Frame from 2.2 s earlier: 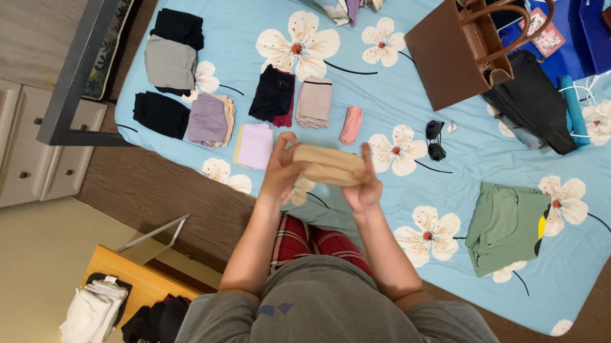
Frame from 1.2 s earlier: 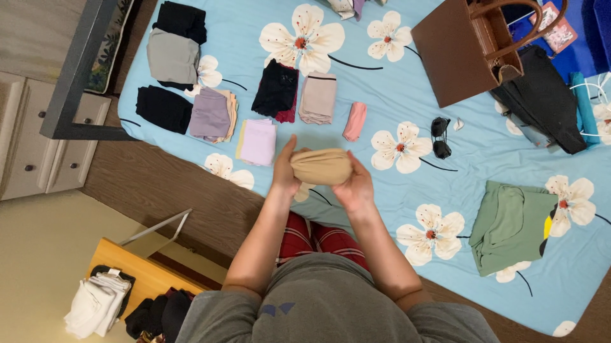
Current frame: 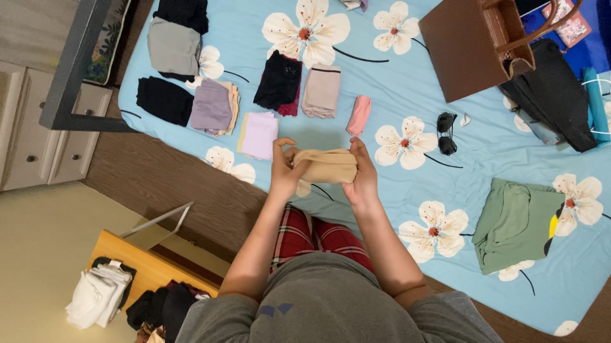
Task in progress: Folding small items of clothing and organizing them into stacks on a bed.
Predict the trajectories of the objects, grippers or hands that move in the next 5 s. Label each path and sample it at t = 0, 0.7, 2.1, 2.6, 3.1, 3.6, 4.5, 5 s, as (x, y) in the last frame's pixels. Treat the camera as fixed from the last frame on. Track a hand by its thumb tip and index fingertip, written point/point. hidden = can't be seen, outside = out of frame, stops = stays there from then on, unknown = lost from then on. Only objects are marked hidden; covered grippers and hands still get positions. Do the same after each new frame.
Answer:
beige underwear: (326, 166) (309, 160) (342, 118) (342, 129) stops
pale lilac underwear: (260, 135) (260, 135) (260, 135) (260, 135) (258, 142) (264, 150) (274, 151) (308, 188)
left hand: (310, 163)/(300, 144) (281, 139)/(290, 140) (342, 129)/(335, 118) (320, 155)/(321, 142) (271, 159)/(249, 145) (269, 144)/(269, 136) (260, 179)/(266, 172) (289, 225)/(295, 223)
right hand: (356, 146)/(350, 140) (325, 164)/(334, 152) (354, 147)/(361, 142) (339, 150)/(356, 134) (299, 180)/(299, 168) (289, 157)/(287, 142) (349, 172)/(338, 166) (353, 215)/(348, 212)

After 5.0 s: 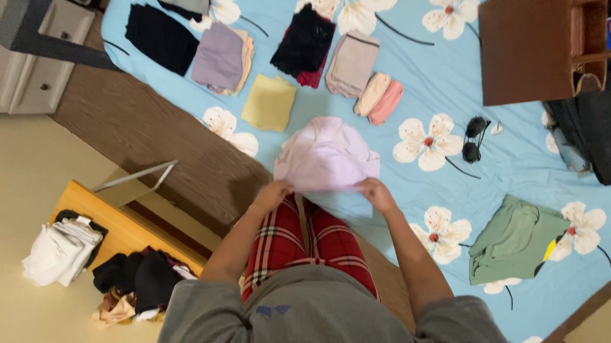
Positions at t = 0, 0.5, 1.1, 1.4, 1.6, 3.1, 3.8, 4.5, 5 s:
pale lilac underwear: (327, 157) (329, 159) (332, 157) (330, 155) (330, 159) (326, 148) (327, 143) (324, 147) (324, 149)
left hand: (289, 194)/(296, 193) (310, 194)/(317, 186) (309, 180)/(308, 175) (302, 178)/(299, 174) (297, 183)/(297, 174) (304, 171)/(305, 157) (315, 164)/(316, 149) (311, 148)/(316, 137) (310, 160)/(318, 145)
right hand: (359, 193)/(355, 189) (345, 198)/(336, 190) (347, 177)/(344, 173) (347, 175)/(353, 170) (347, 180)/(358, 172) (346, 161)/(341, 154) (339, 156)/(333, 146) (339, 150)/(333, 144) (332, 157)/(330, 153)

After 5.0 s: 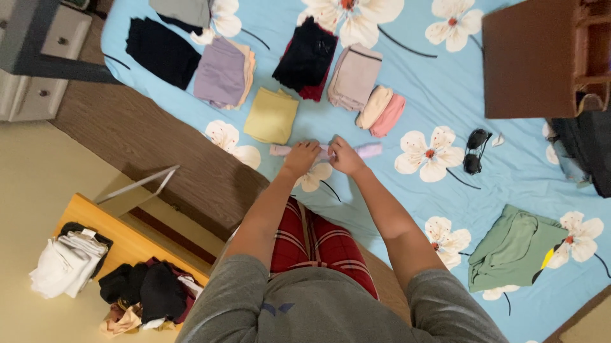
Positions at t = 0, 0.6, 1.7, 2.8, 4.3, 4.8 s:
pale lilac underwear: (325, 151) (353, 151) (398, 221) (400, 203) (380, 221) (410, 210)
left hand: (310, 161)/(318, 146) (329, 143)/(323, 123) (364, 198)/(402, 211) (384, 207)/(399, 208) (376, 223)/(386, 198) (406, 260)/(414, 244)
right hand: (333, 159)/(331, 155) (348, 170)/(345, 158) (384, 241)/(381, 197) (417, 215)/(409, 187) (394, 222)/(398, 182) (415, 183)/(414, 163)

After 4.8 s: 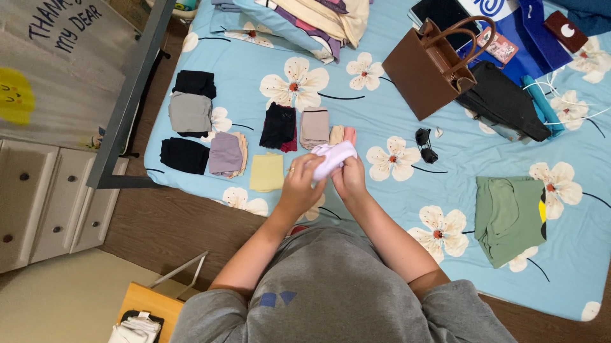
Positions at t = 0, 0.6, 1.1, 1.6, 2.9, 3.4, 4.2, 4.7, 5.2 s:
pale lilac underwear: (332, 158) (313, 155) (328, 158) (318, 160) (323, 156) (323, 165) (322, 162) (338, 168) (331, 168)
left hand: (331, 180)/(320, 157) (297, 142)/(301, 136) (307, 149)/(311, 126) (299, 141)/(298, 137) (319, 171)/(305, 148) (309, 150)/(314, 144) (293, 153)/(287, 138) (314, 171)/(319, 167) (301, 152)/(305, 151)
right hand: (341, 150)/(335, 139) (325, 156)/(332, 155) (360, 136)/(343, 127) (319, 171)/(334, 153) (345, 146)/(337, 133) (334, 171)/(340, 156) (348, 152)/(329, 146) (368, 145)/(354, 145) (368, 150)/(352, 157)

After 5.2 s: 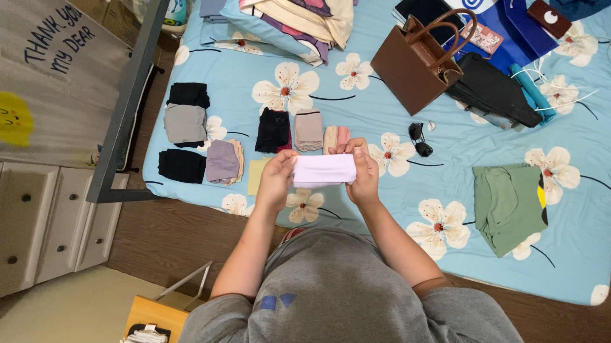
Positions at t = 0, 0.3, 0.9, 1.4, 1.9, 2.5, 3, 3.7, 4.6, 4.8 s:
pale lilac underwear: (324, 170) (311, 170) (299, 167) (321, 153) (317, 161) (292, 188) (327, 181) (328, 152) (327, 145) (327, 145)
yellow underwear: (256, 175) (256, 175) (256, 175) (256, 175) (256, 175) (256, 175) (256, 175) (256, 175) (281, 189) (287, 191)
left hand: (294, 156)/(297, 155) (288, 151)/(289, 143) (258, 131)/(253, 127) (310, 168)/(301, 154) (284, 141)/(290, 143) (282, 143)/(267, 115) (305, 190)/(306, 188) (301, 220)/(300, 215) (286, 198)/(288, 191) (287, 204)/(293, 191)
right hand: (358, 150)/(343, 157) (352, 162)/(338, 167) (340, 174)/(345, 163) (350, 156)/(343, 147) (355, 153)/(343, 149) (319, 180)/(317, 158) (332, 173)/(327, 171) (328, 160)/(335, 157) (291, 189)/(288, 171) (302, 205)/(301, 195)

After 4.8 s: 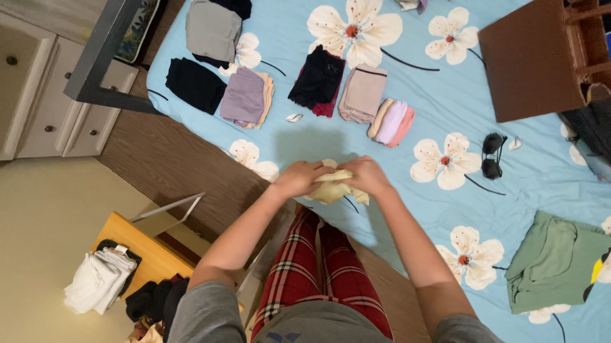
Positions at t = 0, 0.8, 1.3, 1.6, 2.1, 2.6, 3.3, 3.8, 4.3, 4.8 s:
yellow underwear: (334, 187) (330, 159) (332, 175) (332, 174) (330, 173) (328, 171) (328, 165) (330, 160) stops
left hand: (322, 185)/(334, 172) (292, 177)/(294, 177) (295, 203)/(298, 199) (301, 198)/(300, 189) (305, 216)/(316, 196) (300, 194)/(301, 191) (290, 188)/(295, 179) (294, 182)/(299, 172) (292, 165)/(293, 157) (319, 175)/(323, 162)
right hand: (337, 188)/(339, 174) (385, 183)/(380, 181) (364, 207)/(359, 201) (363, 200)/(366, 190) (356, 198)/(350, 191) (357, 200)/(352, 191) (365, 189)/(357, 183) (362, 182)/(357, 175) (366, 167)/(363, 159) (349, 175)/(349, 163)

